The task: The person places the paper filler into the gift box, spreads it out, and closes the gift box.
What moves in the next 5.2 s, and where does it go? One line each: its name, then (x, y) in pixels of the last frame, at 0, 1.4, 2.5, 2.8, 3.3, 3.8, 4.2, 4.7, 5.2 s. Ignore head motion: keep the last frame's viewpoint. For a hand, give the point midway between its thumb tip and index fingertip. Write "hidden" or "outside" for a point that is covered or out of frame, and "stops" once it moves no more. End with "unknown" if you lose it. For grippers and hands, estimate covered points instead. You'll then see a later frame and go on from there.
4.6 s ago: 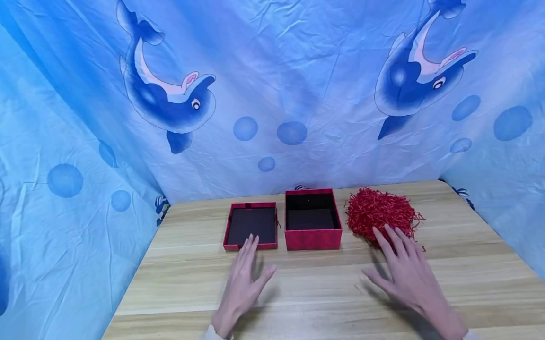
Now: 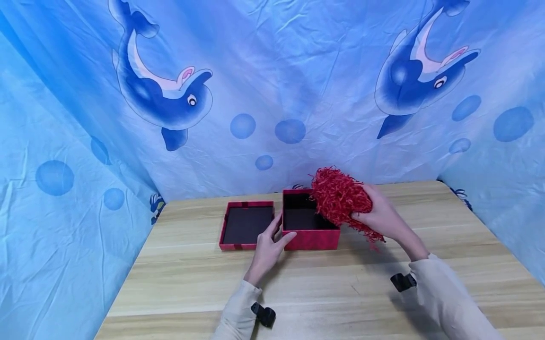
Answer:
red shredded paper filler: (341, 198) (309, 206) (313, 207) (311, 206) (310, 207) (310, 208) (311, 207) (310, 205) (305, 210)
right hand: (349, 202) (308, 200) (317, 224) (308, 223) (304, 227) (315, 215) (300, 238) (300, 226) (305, 200)

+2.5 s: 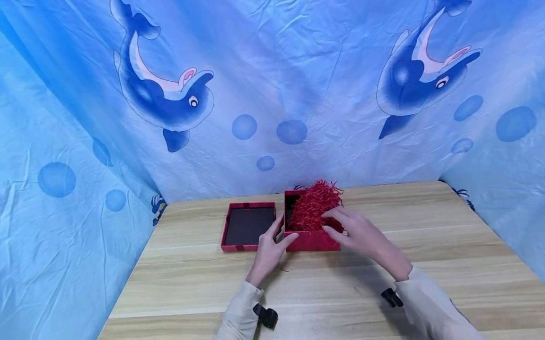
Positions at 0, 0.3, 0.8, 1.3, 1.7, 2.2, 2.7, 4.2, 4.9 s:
right hand: (319, 225) (309, 223) (306, 228) (316, 216) (302, 239) (302, 227) (307, 201) (304, 211) (305, 241)

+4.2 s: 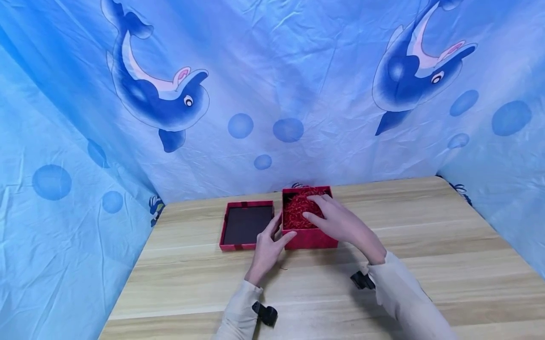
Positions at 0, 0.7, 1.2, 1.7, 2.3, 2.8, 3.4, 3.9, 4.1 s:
right hand: (301, 209) (303, 239) (304, 222) (294, 210) (293, 213) (289, 218) (290, 214) (310, 213) (318, 223)

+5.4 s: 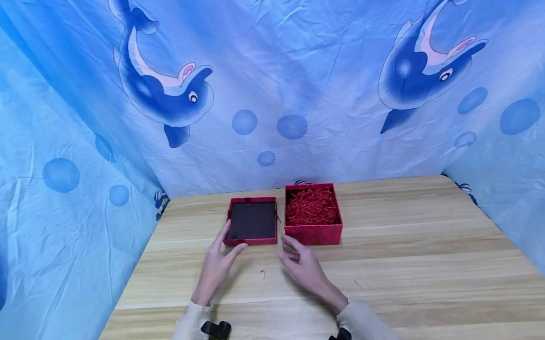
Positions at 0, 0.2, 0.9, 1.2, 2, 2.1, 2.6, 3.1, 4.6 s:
red gift box lid with ribbon bow: (252, 221) (252, 221) (252, 221) (251, 220) (247, 221) (246, 220) (246, 216) (246, 212) (279, 202)
left hand: (231, 234) (226, 234) (224, 235) (224, 236) (218, 237) (218, 237) (215, 233) (215, 229) (248, 218)
right hand: (275, 246) (272, 245) (266, 237) (265, 234) (261, 235) (261, 235) (262, 231) (263, 228) (297, 219)

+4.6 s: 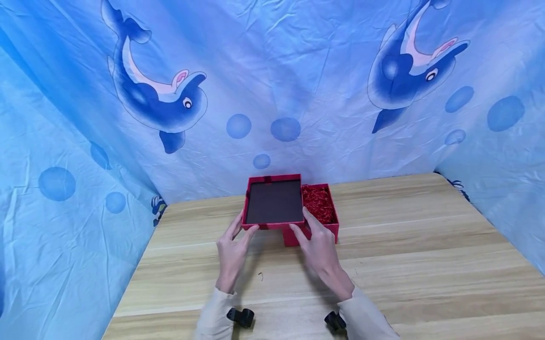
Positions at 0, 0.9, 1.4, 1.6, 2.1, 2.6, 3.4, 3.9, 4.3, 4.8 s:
red gift box lid with ribbon bow: (274, 202) (294, 198) (301, 197) (301, 197) (304, 198) (304, 187) (307, 180) (306, 189) (307, 192) (308, 196)
left hand: (245, 220) (267, 215) (273, 215) (275, 215) (277, 215) (275, 208) (277, 198) (274, 199) (275, 203) (277, 209)
right hand: (292, 219) (315, 214) (322, 214) (323, 215) (326, 215) (334, 199) (335, 184) (329, 187) (329, 196) (330, 203)

